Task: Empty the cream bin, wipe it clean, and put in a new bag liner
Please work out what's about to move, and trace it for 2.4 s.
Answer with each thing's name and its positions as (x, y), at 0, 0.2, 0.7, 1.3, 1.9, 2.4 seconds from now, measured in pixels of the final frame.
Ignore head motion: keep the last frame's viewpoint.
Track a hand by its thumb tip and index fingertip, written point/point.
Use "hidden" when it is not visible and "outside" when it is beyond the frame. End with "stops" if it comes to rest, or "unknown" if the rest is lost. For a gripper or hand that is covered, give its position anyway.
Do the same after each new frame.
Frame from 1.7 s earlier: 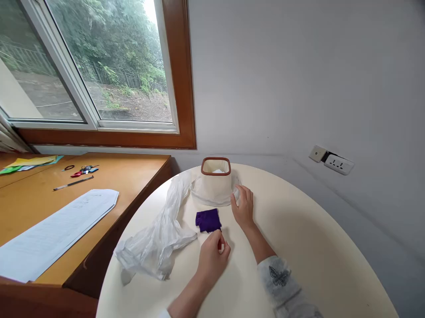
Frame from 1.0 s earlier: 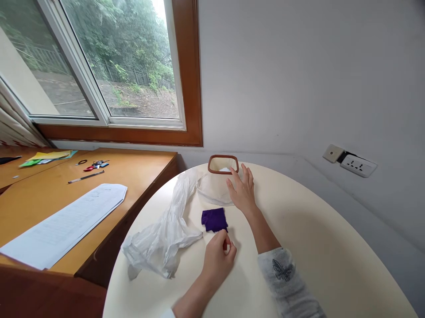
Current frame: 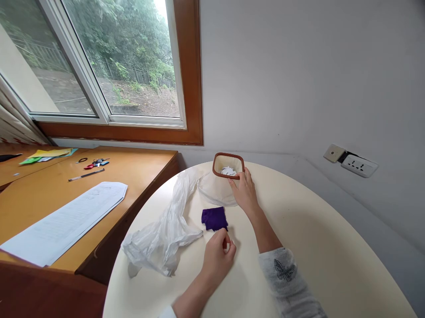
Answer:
cream plastic bin: (226, 179) (226, 179) (228, 179) (231, 180) (237, 183) (245, 189)
brown bin rim ring: (228, 166) (229, 166) (231, 166) (234, 165) (239, 167) (247, 173)
white bag liner with paper scraps: (222, 185) (222, 186) (224, 185) (226, 185) (233, 188) (241, 194)
left hand: (229, 245)/(226, 247) (228, 244)/(226, 247) (229, 245)/(226, 247) (226, 243)/(230, 243) (230, 242)/(230, 228) (226, 241)/(221, 224)
right hand: (231, 179)/(234, 176) (231, 180)/(235, 176) (233, 179)/(236, 177) (236, 178)/(239, 178) (243, 178)/(247, 179) (254, 187)/(258, 188)

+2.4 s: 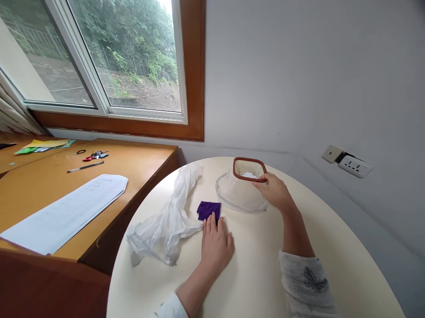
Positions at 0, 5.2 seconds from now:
cream plastic bin: (247, 185) (269, 261)
brown bin rim ring: (250, 170) (308, 216)
white bag liner with paper scraps: (243, 190) (261, 254)
left hand: (227, 234)/(223, 218) (246, 275)/(227, 216)
right hand: (256, 182)/(259, 184) (295, 220)/(290, 211)

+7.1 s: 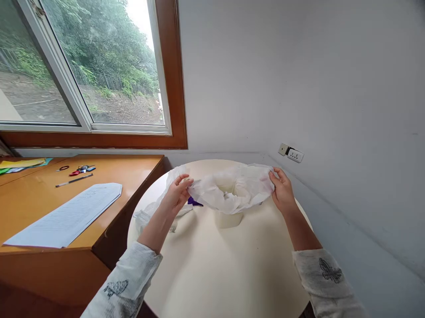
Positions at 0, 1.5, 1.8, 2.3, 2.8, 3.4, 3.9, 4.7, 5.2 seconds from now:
cream plastic bin: (228, 213) (228, 213) (228, 213) (228, 213) (228, 213) (230, 211) (227, 186) (225, 183) (225, 183)
white bag liner with paper scraps: (230, 191) (230, 199) (229, 198) (230, 193) (228, 176) (236, 161) (282, 153) (242, 175) (256, 190)
left hand: (194, 182)/(188, 177) (171, 189)/(167, 190) (179, 183)/(182, 184) (191, 179)/(184, 187) (235, 148)/(230, 160) (233, 216)/(210, 184) (228, 193)/(219, 177) (234, 228)/(225, 215) (230, 238)/(226, 243)
right hand: (270, 173)/(269, 171) (295, 183)/(299, 186) (282, 182)/(277, 185) (272, 188)/(274, 195) (214, 172)/(213, 157) (245, 128)/(248, 129) (287, 100)/(291, 100) (253, 147)/(256, 151) (264, 157)/(270, 162)

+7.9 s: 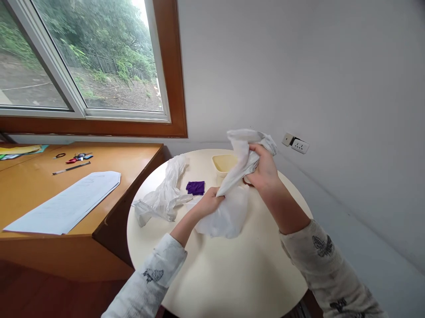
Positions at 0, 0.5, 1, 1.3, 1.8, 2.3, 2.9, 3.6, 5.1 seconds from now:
white bag liner with paper scraps: (228, 199) (224, 207) (234, 217) (233, 216) (225, 213) (214, 220) (213, 228) (207, 230) (220, 241)
left hand: (224, 199)/(225, 201) (222, 204)/(229, 197) (245, 217)/(243, 211) (239, 216)/(244, 208) (230, 204)/(225, 203) (227, 208)/(224, 200) (224, 214)/(229, 208) (220, 204)/(222, 206) (222, 204)/(231, 209)
right hand: (246, 144)/(249, 145) (250, 153)/(256, 155) (251, 151)/(257, 154) (246, 148)/(253, 152) (252, 152)/(258, 155) (270, 177)/(275, 175) (232, 217)/(222, 194) (242, 210)/(247, 218) (216, 212)/(215, 207)

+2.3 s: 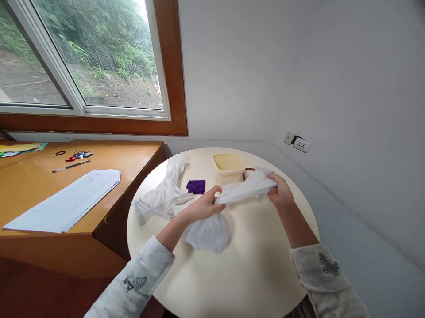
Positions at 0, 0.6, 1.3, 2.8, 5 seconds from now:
white bag liner with paper scraps: (214, 219) (213, 228) (207, 230) (219, 240) (229, 232)
left hand: (227, 207)/(224, 199) (224, 214)/(229, 208) (220, 203)/(222, 205) (222, 203)/(231, 208) (232, 215)/(229, 217)
right hand: (270, 177)/(275, 175) (232, 216)/(222, 193) (242, 209)/(247, 218) (216, 211)/(215, 206) (234, 203)/(233, 195)

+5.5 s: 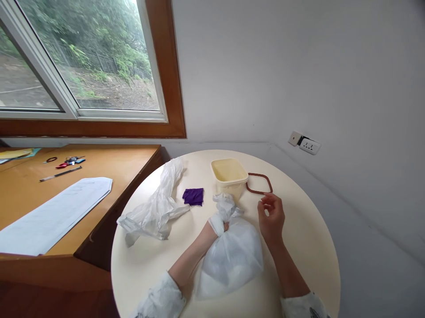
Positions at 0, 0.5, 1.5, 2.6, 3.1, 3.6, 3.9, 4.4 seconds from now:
white bag liner with paper scraps: (227, 256) (222, 256) (224, 261) (228, 251) (225, 254) (230, 255) (229, 250) (220, 246)
right hand: (260, 202)/(265, 195) (221, 226)/(224, 231) (222, 228)/(224, 229) (237, 217)/(235, 200) (235, 220)/(230, 220) (234, 220)/(227, 217) (235, 218)/(232, 225) (224, 225)/(220, 212)

